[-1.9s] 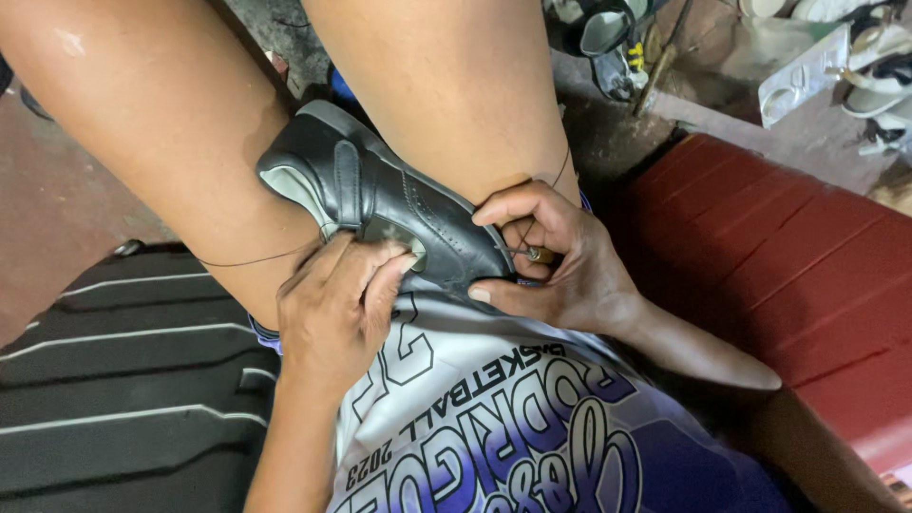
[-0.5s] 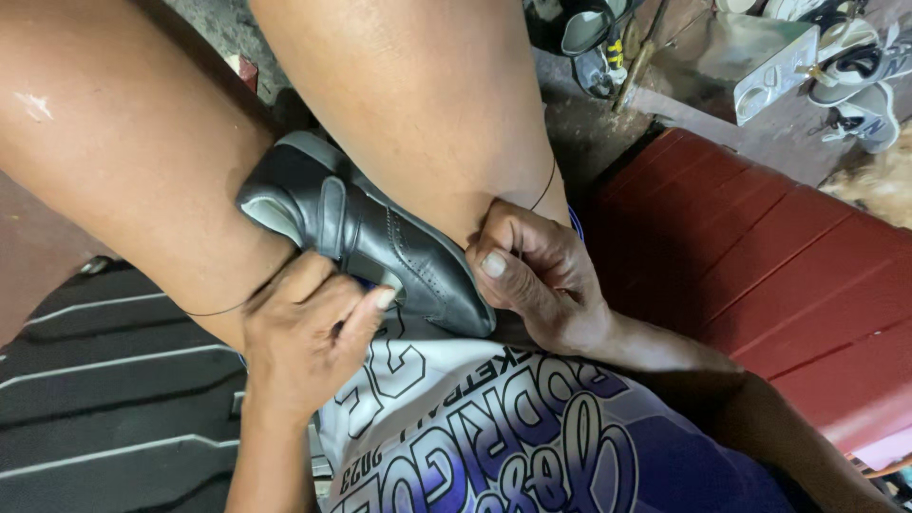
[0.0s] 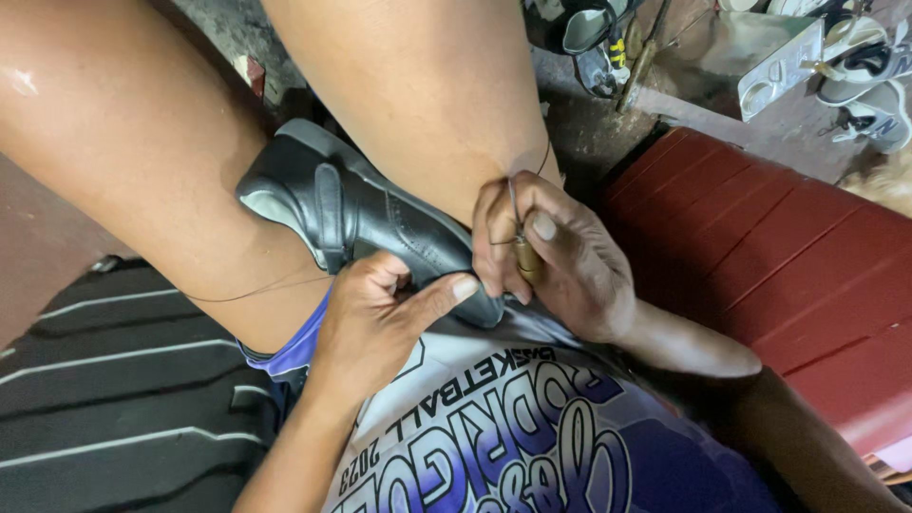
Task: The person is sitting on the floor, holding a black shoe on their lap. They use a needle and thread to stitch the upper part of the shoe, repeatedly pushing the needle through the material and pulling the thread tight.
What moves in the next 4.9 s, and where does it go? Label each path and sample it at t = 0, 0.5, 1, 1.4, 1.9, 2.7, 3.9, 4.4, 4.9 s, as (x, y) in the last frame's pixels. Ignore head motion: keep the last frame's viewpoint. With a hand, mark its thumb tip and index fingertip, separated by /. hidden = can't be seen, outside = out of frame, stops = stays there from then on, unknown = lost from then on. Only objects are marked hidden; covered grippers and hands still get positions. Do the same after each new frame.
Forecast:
black strap shoe: (370, 225) (359, 229) (363, 222) (366, 214) (375, 204) (390, 221) (386, 213) (388, 209) (376, 221)
stitching awl with wooden handle: (523, 245) (486, 289) (487, 281) (493, 266) (487, 263) (515, 261) (494, 262) (509, 254) (551, 231)
thin black thread: (278, 286) (515, 222) (515, 222) (515, 222) (515, 222) (272, 320) (510, 223) (517, 219) (508, 242)
left hand: (462, 294)/(454, 287) (441, 310)/(442, 277) (449, 304)/(448, 274) (461, 289)/(445, 264) (469, 281)/(441, 260) (378, 311)/(350, 288) (422, 261)/(413, 275) (415, 262)/(408, 263) (407, 264)/(400, 267)
right hand: (540, 224)/(512, 254) (522, 299)/(493, 281) (530, 296)/(493, 268) (543, 277)/(504, 257) (516, 265)/(521, 270) (533, 268)/(513, 262) (522, 273)/(499, 260) (541, 272)/(524, 250) (548, 237)/(623, 228)

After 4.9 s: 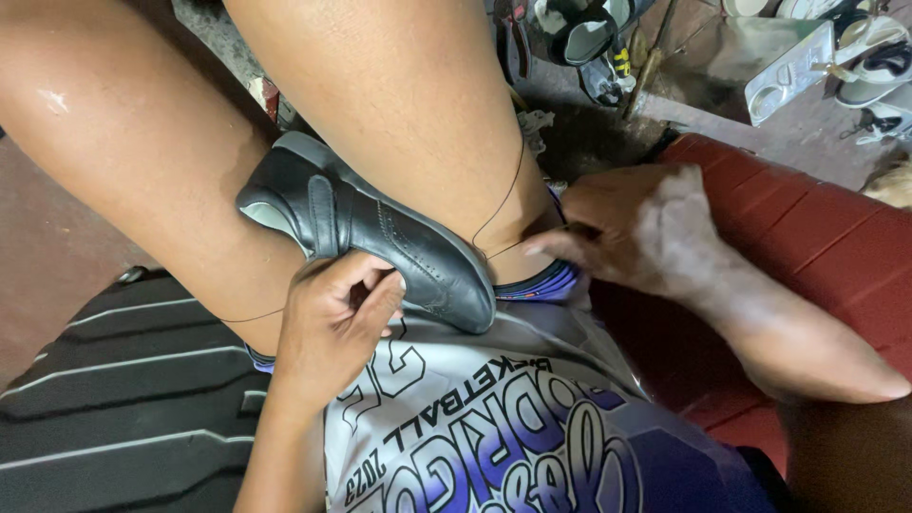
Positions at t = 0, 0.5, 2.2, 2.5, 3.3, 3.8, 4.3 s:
black strap shoe: (372, 234) (370, 218) (346, 224) (355, 216) (377, 222) (375, 220) (369, 233)
stitching awl with wooden handle: (549, 238) (564, 260) hidden hidden (523, 268) (517, 266) (520, 276)
thin black thread: (499, 251) (526, 252) (498, 234) (525, 201) (306, 303) (278, 294) (271, 299)
left hand: (402, 275)/(396, 277) (518, 299)/(506, 258) (510, 313)/(436, 146) (487, 302)/(458, 195) (251, 327)/(229, 393) (334, 317)/(349, 288) (398, 274)/(373, 285)
right hand: (546, 244)/(622, 233) (542, 293)/(616, 254) (661, 195)/(642, 155) (517, 276)/(489, 245) (466, 308)/(464, 239) (463, 309)/(463, 238) (499, 329)/(485, 218)

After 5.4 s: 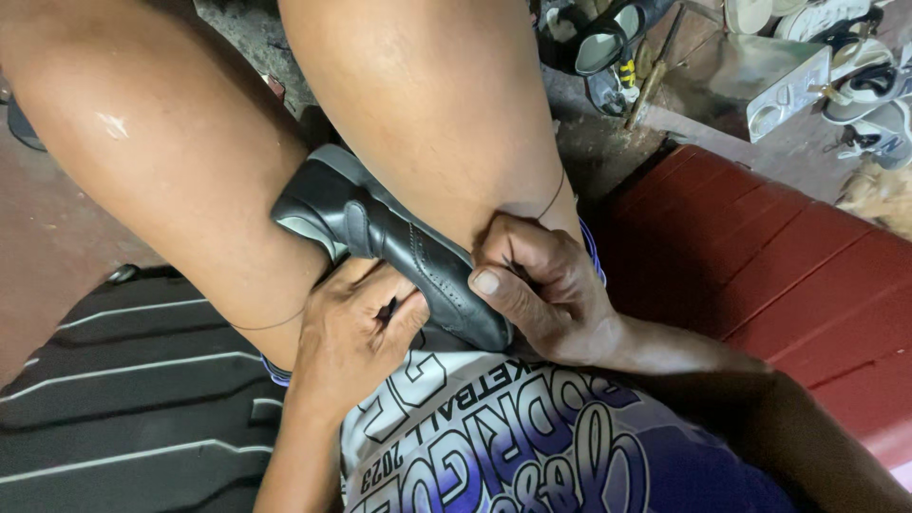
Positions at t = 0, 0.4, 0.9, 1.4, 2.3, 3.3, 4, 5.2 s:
black strap shoe: (395, 244) (398, 247) (374, 248) (375, 247) (387, 238) (405, 241) (398, 240) (398, 243)
stitching awl with wooden handle: (513, 268) (523, 256) (515, 284) (489, 301) (496, 280) (521, 275) (514, 282) (513, 279)
thin black thread: (547, 207) (557, 201) (565, 230) (565, 230) (565, 230) (268, 359) (294, 349) (288, 350)
left hand: (422, 300)/(419, 284) (453, 323)/(441, 308) (441, 320)/(437, 300) (444, 321)/(437, 299) (470, 301)/(402, 324) (356, 338)/(339, 319) (420, 290)/(420, 293) (429, 293)/(428, 289)
right hand: (482, 279)/(498, 293) (498, 267)/(509, 286) (561, 287)/(529, 274) (533, 315)/(492, 293) (538, 291)/(506, 277) (538, 282)/(522, 274) (541, 284)/(520, 274) (521, 288)/(582, 267)

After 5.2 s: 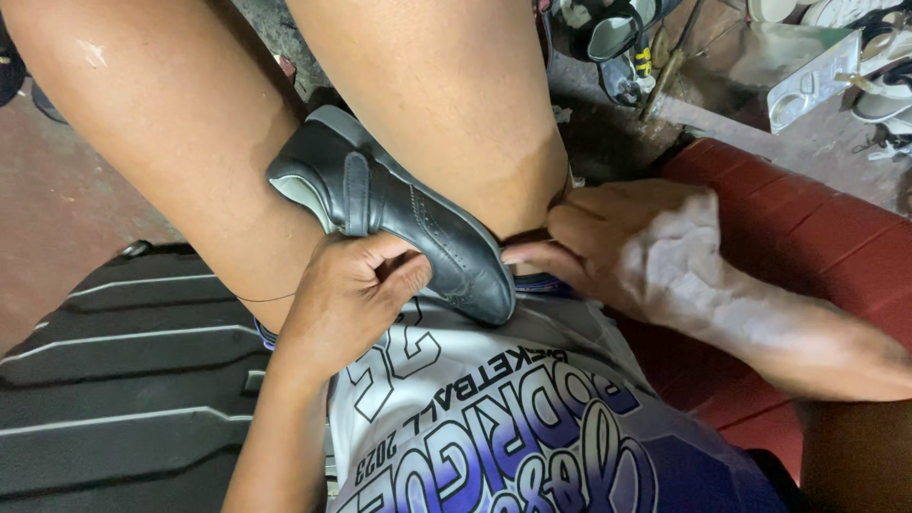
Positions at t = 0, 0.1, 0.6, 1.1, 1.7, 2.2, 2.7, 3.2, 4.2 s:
black strap shoe: (398, 211) (396, 212) (372, 193) (398, 189) (377, 194) (379, 189) (376, 196) (376, 197) (401, 215)
stitching awl with wooden handle: (513, 249) (545, 230) (572, 253) (568, 260) (569, 276) (602, 241) hidden hidden (538, 254)
thin black thread: (278, 298) (518, 237) (531, 236) (527, 261) (518, 286) (496, 264) (501, 188) (513, 202) (303, 294)
left hand: (427, 262)/(427, 259) (425, 262)/(425, 258) (513, 296)/(495, 244) (486, 267)/(498, 216) (477, 266)/(488, 187) (514, 303)/(473, 180) (514, 299)/(459, 166) (527, 289)/(448, 128) (188, 313)/(194, 379)
right hand: (520, 257)/(584, 239) (548, 242)/(611, 213) (560, 266)/(628, 243) (534, 297)/(529, 253) (541, 299)/(536, 279) (561, 262)/(552, 260) (597, 145)/(575, 136) (610, 192)/(604, 137) (478, 283)/(477, 220)

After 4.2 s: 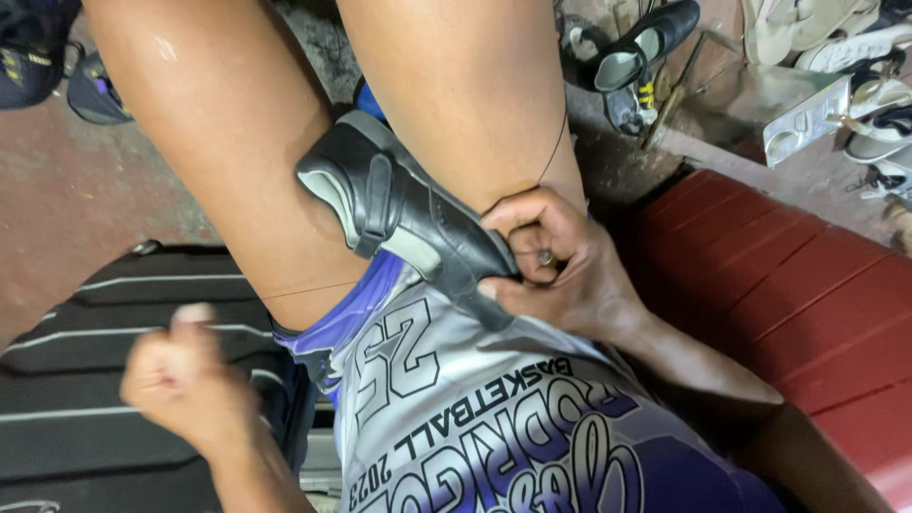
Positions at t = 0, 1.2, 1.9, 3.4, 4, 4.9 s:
black strap shoe: (413, 214) (416, 209) (410, 203) (416, 218) (386, 204) (378, 205)
stitching awl with wooden handle: (546, 258) (535, 250) (542, 247) hidden (578, 204) (485, 271)
thin black thread: (306, 289) (356, 291) (309, 256) (300, 266) (522, 197) (522, 197)
left hand: (191, 302)/(192, 370) (331, 272)/(328, 285) (437, 257)/(423, 251) (437, 268)/(392, 297) (464, 272)/(457, 250) (449, 287)/(443, 263)
right hand: (485, 284)/(488, 222) (492, 309)/(500, 207) (490, 301)/(501, 205) (532, 227)/(548, 256) (580, 205)/(540, 209) (525, 285)/(493, 257)

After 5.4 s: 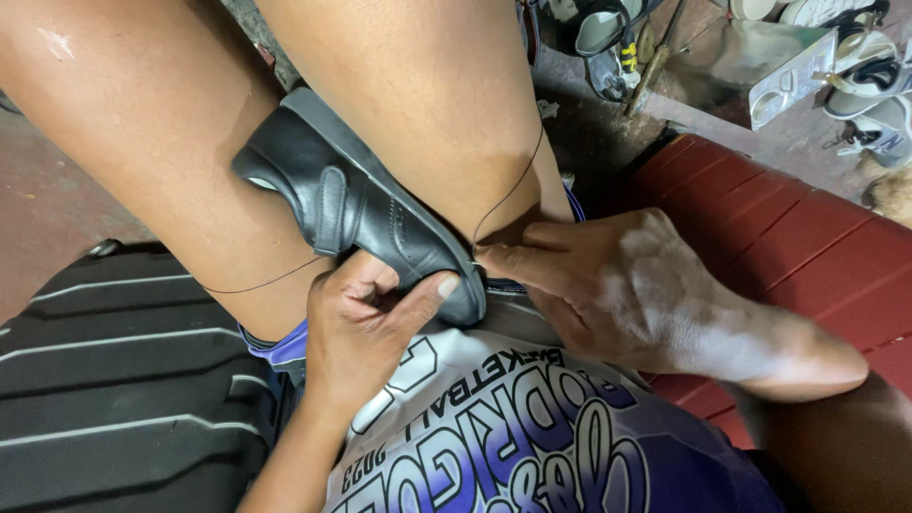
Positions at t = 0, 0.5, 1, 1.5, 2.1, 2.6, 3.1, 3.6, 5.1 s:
stitching awl with wooden handle: (480, 256) (470, 255) (487, 260) (488, 248) (487, 253) (482, 246) (486, 246) (579, 216) hidden
thin black thread: (499, 204) (499, 204) (240, 294) (486, 202) (260, 287) (522, 183) (526, 186) (522, 231) hidden
left hand: (446, 280)/(395, 302) (449, 281)/(411, 311) (304, 325)/(308, 317) (345, 320)/(324, 293) (358, 273)/(374, 264) (401, 267)/(408, 277) (398, 272)/(393, 276) (397, 304)/(387, 274) (559, 295)/(514, 186)
right hand: (530, 273)/(495, 252) (467, 334)/(488, 258) (496, 265)/(486, 255) (511, 248)/(504, 221) (513, 248)/(500, 248) (515, 249)/(502, 245) (499, 253)/(526, 244) (574, 235)/(673, 192) (496, 209)/(485, 192)

